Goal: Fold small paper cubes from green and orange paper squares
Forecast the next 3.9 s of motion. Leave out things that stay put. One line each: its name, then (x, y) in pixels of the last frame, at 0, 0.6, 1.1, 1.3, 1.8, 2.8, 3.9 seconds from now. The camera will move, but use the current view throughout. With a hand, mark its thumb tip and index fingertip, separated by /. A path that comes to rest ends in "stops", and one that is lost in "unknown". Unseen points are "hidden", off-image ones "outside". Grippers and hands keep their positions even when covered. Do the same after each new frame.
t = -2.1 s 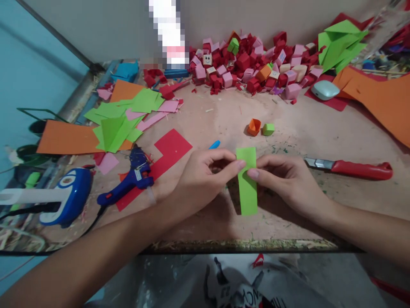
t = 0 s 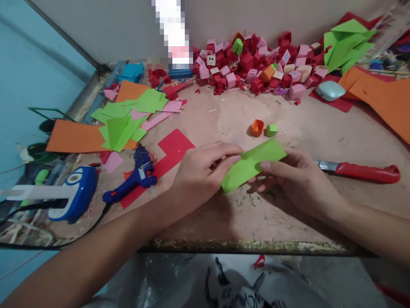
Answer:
green paper strip: (252, 164) (254, 156) (260, 147) (262, 146) (259, 149) (255, 155) (256, 146)
left hand: (237, 157)/(245, 159) (234, 149)/(230, 143) (242, 160)/(241, 152) (245, 161)/(242, 151) (238, 149)/(236, 150) (245, 157)/(240, 153) (243, 148)/(239, 155)
right hand: (256, 164)/(253, 163) (260, 155)/(259, 158) (268, 148)/(265, 152) (268, 148)/(267, 153) (265, 153)/(259, 143) (255, 162)/(254, 150) (263, 146)/(257, 158)

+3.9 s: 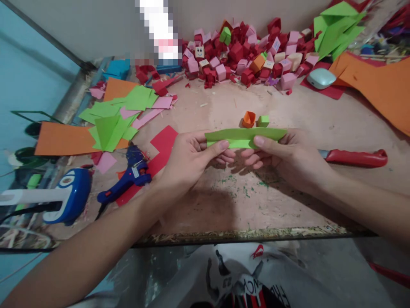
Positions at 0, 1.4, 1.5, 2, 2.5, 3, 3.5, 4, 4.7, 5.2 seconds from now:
green paper strip: (245, 138) (241, 130) (241, 133) (243, 143) (240, 148) (238, 150) (237, 152) (237, 153) (238, 148) (238, 146)
left hand: (233, 140)/(230, 148) (224, 135)/(222, 138) (226, 138)/(224, 139) (229, 140)/(228, 135) (228, 136)/(226, 141) (233, 143)/(229, 142) (236, 144)/(231, 146) (236, 143)/(231, 147) (233, 140)/(232, 144) (232, 137)/(228, 145)
right hand: (251, 137)/(248, 149) (260, 127)/(262, 137) (258, 130)/(262, 134) (249, 143)/(245, 139) (250, 146)/(242, 138) (244, 141)/(241, 152) (244, 140)/(243, 160) (242, 145)/(245, 158) (248, 136)/(247, 151) (247, 136)/(247, 150)

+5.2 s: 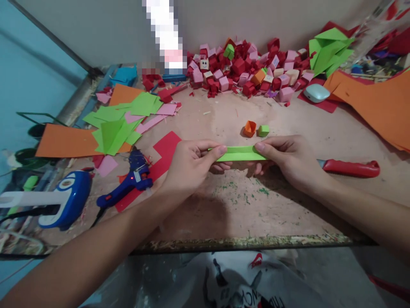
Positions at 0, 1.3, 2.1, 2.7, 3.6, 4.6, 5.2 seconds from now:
green paper strip: (240, 153) (237, 158) (240, 148) (241, 153) (244, 166) (239, 148) (244, 155)
left hand: (235, 144)/(230, 152) (230, 148)/(228, 156) (233, 147)/(229, 142) (238, 152)/(234, 152) (239, 171)/(239, 179) (229, 147)/(223, 161) (229, 151)/(224, 165)
right hand: (249, 144)/(249, 157) (244, 158)/(248, 169) (249, 150)/(249, 152) (250, 153)/(243, 148) (240, 172)/(242, 179) (253, 147)/(254, 165) (248, 160)/(243, 149)

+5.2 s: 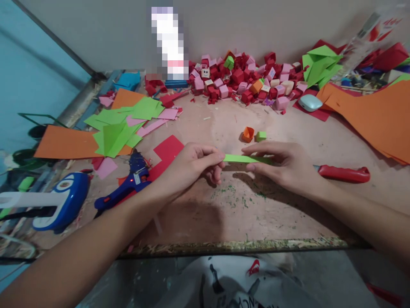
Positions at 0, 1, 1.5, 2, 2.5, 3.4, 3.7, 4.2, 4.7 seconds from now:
green paper strip: (242, 159) (240, 170) stops
open orange paper cube: (248, 134) (249, 136) (246, 164) (243, 166) (241, 166) (240, 163) (238, 161) (229, 155) (228, 158)
left hand: (228, 155)/(223, 169) (247, 145)/(250, 140) (235, 168)/(243, 168) (242, 178)/(244, 176) (237, 175)/(240, 174) (240, 172)/(238, 159) (235, 167)/(238, 158) (227, 162)/(232, 151) (229, 160)/(231, 158)
right hand: (246, 164)/(241, 154) (255, 150)/(249, 129) (248, 178)/(241, 159) (244, 179)/(238, 159) (242, 179)/(239, 160) (243, 177)/(240, 158) (243, 172)/(238, 152) (251, 152)/(248, 149) (247, 169)/(243, 171)

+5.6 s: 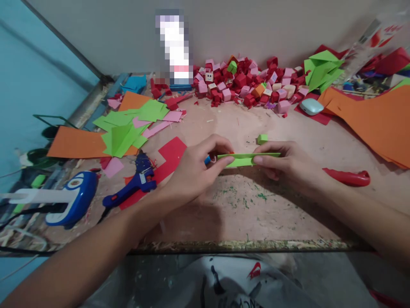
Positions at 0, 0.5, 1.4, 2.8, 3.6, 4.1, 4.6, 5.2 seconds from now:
left hand: (231, 158)/(232, 155) (236, 163)/(234, 159) (229, 152)/(228, 152) (238, 170)/(242, 169) (237, 165)/(241, 160) (237, 164)/(234, 169) (243, 165)/(238, 169) (246, 166)/(231, 182)
right hand: (250, 160)/(251, 160) (253, 153)/(258, 171) (248, 165)/(242, 159) (251, 163)/(246, 171) (242, 177)/(235, 168) (246, 169)/(239, 169) (248, 169)/(242, 165) (247, 169)/(242, 167)

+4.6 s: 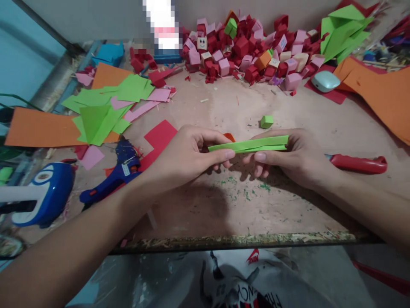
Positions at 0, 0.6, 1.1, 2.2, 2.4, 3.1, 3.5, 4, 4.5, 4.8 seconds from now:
green paper strip: (249, 145) (248, 148) (251, 150) (244, 185) (244, 186) (247, 168) (249, 174) (243, 159) (234, 153) (235, 147)
left hand: (246, 152)/(239, 156) (249, 154)/(231, 172) (240, 156)/(238, 168) (250, 164)/(248, 169) (254, 167)/(247, 170) (244, 148)/(235, 149) (246, 148)/(237, 160) (236, 134)/(229, 146) (232, 131)/(226, 145) (230, 125)/(222, 140)
right hand: (252, 157)/(245, 152) (251, 157)/(244, 154) (253, 160)/(247, 157) (241, 182)/(250, 194) (242, 182)/(249, 194) (242, 173)/(245, 172) (242, 175)/(246, 175) (243, 163)/(246, 171) (246, 161)/(251, 176) (250, 155)/(267, 174)

